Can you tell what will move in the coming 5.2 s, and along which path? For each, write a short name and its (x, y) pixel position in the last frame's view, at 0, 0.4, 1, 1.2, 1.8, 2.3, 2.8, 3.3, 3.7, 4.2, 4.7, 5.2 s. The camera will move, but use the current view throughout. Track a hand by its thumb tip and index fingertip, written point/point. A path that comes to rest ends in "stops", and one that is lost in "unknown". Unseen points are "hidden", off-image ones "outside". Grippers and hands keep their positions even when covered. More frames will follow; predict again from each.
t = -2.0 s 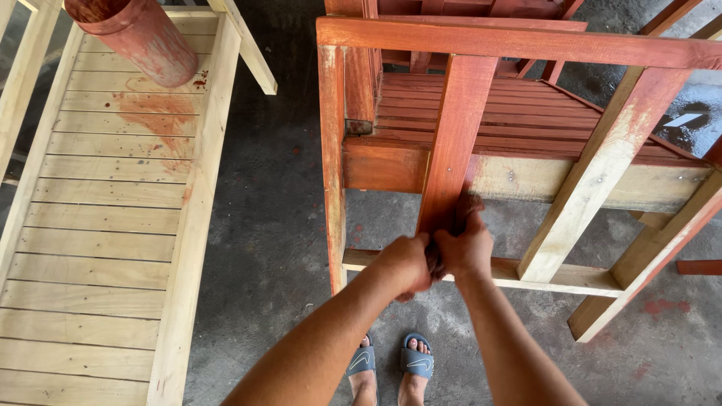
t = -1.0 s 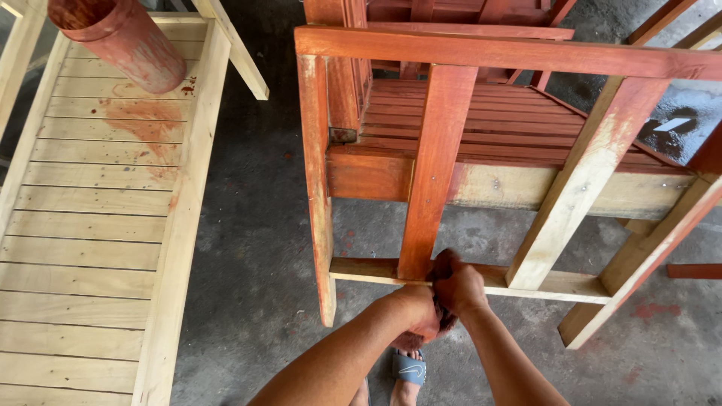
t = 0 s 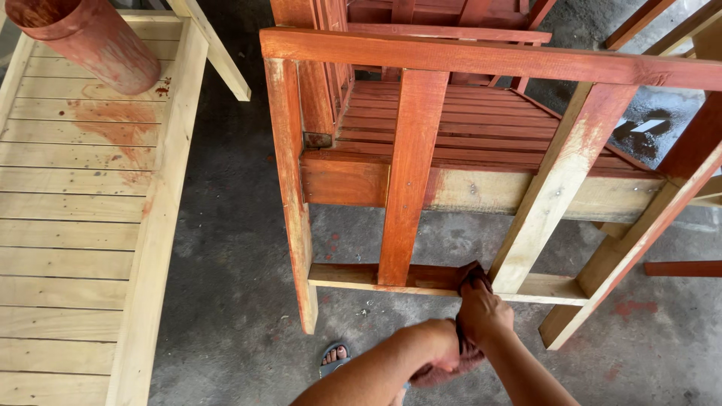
reddish-brown stained rag: (463, 344) (425, 336) (450, 320) (436, 327) (415, 333) (372, 329) (343, 320) (351, 305) (331, 322) (334, 318) (330, 321) (356, 328)
left hand: (447, 368)/(444, 352) (407, 348)/(415, 329) (448, 330)/(446, 328) (427, 345)/(430, 330) (389, 355)/(394, 338) (357, 363)/(368, 344) (322, 346)/(330, 327) unknown
right hand: (466, 310)/(465, 292) (430, 309)/(426, 291) (462, 307)/(460, 288) (441, 300)/(442, 290) (418, 305)/(415, 291) (377, 312)/(370, 285) (352, 301)/(361, 285) (361, 282)/(370, 277) (339, 293)/(339, 280) (335, 295)/(341, 281) (328, 305)/(336, 284) (370, 304)/(372, 285)

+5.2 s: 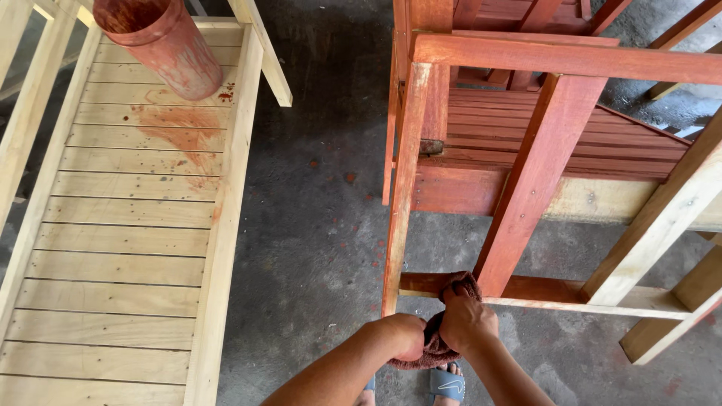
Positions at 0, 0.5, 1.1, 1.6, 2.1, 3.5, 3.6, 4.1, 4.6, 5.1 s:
reddish-brown stained rag: (434, 338) (414, 333) (416, 331) (415, 325) (412, 332) (398, 298) (400, 294) (397, 294) (395, 304) (390, 318)
right hand: (450, 314)/(447, 295) (417, 310)/(410, 292) (417, 318)/(410, 294) (420, 300)/(412, 288) (418, 314)/(410, 287) (401, 256)/(394, 231) (400, 257)/(394, 233) (399, 249)/(391, 232) (395, 251)/(390, 239) (392, 273)/(388, 254)

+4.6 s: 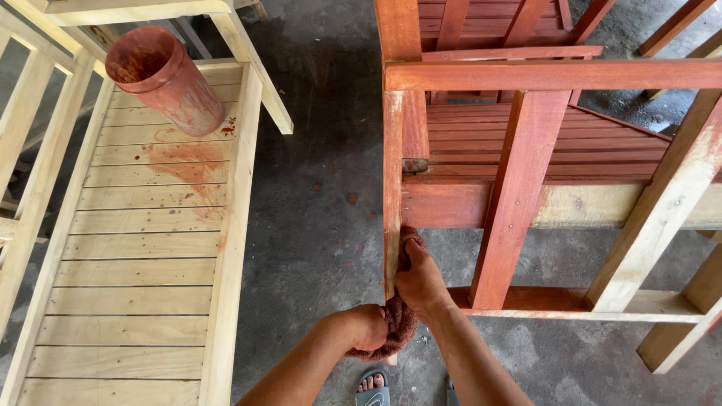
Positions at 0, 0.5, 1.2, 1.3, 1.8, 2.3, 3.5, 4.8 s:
reddish-brown stained rag: (398, 321) (395, 336) (399, 315) (400, 306) (399, 317) (411, 281) (396, 286) (416, 250)
left hand: (380, 333)/(381, 329) (377, 356)/(381, 349) (372, 343)/(379, 333) (372, 332)/(380, 322) (370, 336)/(380, 324) (389, 308)/(402, 292) (400, 289)/(407, 287) (420, 249)/(430, 240)
right hand: (394, 268)/(389, 257) (394, 291)/(390, 272) (387, 281)/(390, 245) (397, 273)/(394, 239) (399, 276)/(389, 252) (404, 215)/(400, 207) (398, 198)/(406, 194) (405, 171)/(402, 111)

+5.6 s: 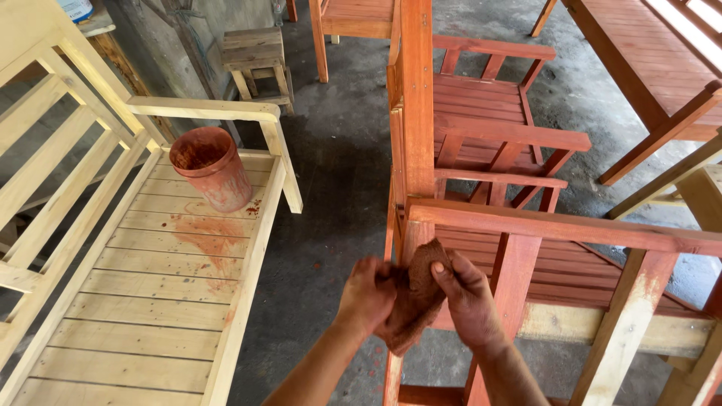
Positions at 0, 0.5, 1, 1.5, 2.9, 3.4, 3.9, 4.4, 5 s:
reddish-brown stained rag: (415, 295) (421, 299) (417, 287) (431, 291) (419, 288) (443, 287) (455, 296) (451, 343) (463, 333)
left hand: (387, 284)/(388, 271) (443, 263)/(437, 255) (400, 249)/(402, 243) (397, 254)/(385, 251) (387, 237)/(385, 228) (419, 226)/(421, 226) (426, 208)/(411, 199) (418, 276)/(394, 258) (421, 274)/(389, 250)
right hand: (437, 262)/(428, 258) (447, 241)/(434, 237) (420, 307)/(407, 271) (433, 279)/(425, 283) (429, 282)/(415, 277) (438, 273)/(427, 275) (448, 280)/(423, 285) (446, 332)/(429, 330) (456, 315)/(439, 294)

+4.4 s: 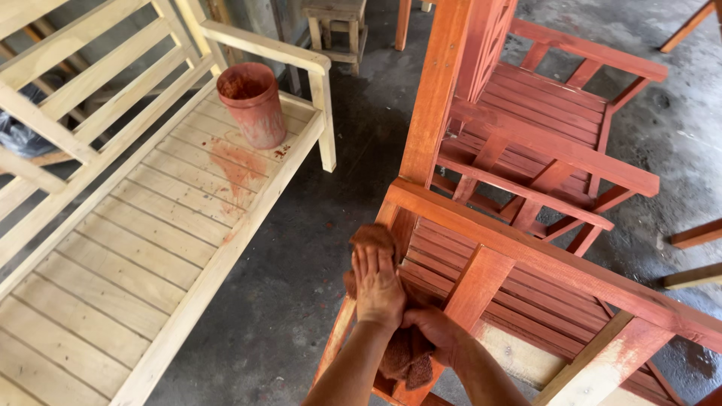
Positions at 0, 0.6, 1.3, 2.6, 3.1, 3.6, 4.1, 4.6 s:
reddish-brown stained rag: (402, 333) (417, 328) (416, 359) (383, 355) (381, 342) (366, 343) (364, 340) (369, 331)
left hand: (396, 261)/(378, 236) (396, 258)/(373, 225) (372, 308)/(340, 287) (363, 313)/(353, 290) (362, 290)/(348, 263) (346, 318)/(334, 295) (356, 319)/(358, 297) (375, 288)/(371, 267)
right hand: (400, 321)/(389, 313) (416, 309)/(412, 285) (412, 344)/(413, 326) (381, 361)/(384, 349) (380, 340)/(381, 307) (372, 365)/(360, 337) (360, 366)/(363, 339) (366, 342)/(377, 322)

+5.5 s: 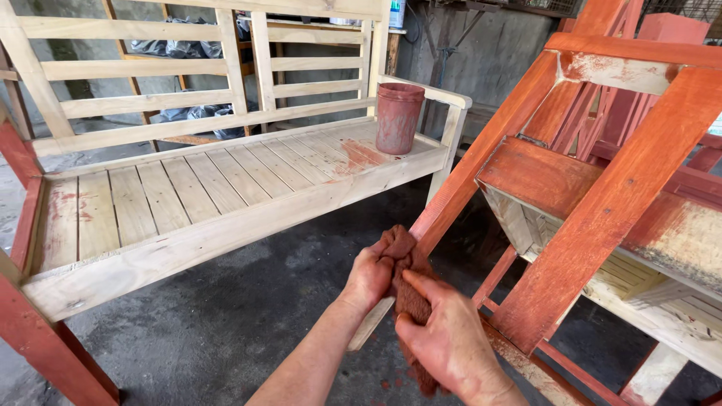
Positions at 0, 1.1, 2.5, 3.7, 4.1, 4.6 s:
reddish-brown stained rag: (412, 295) (394, 360) (398, 345) (401, 369) (392, 371) (399, 373)
left hand: (400, 247)/(415, 227) (393, 296)/(398, 268) (415, 314)/(392, 264) (387, 353)/(360, 314) (378, 351)/(353, 307) (375, 339)/(354, 299)
right hand: (398, 316)/(407, 270) (388, 360)/(376, 345) (398, 341)/(388, 335) outside/(390, 370) outside/(376, 374) (399, 401)/(389, 375)

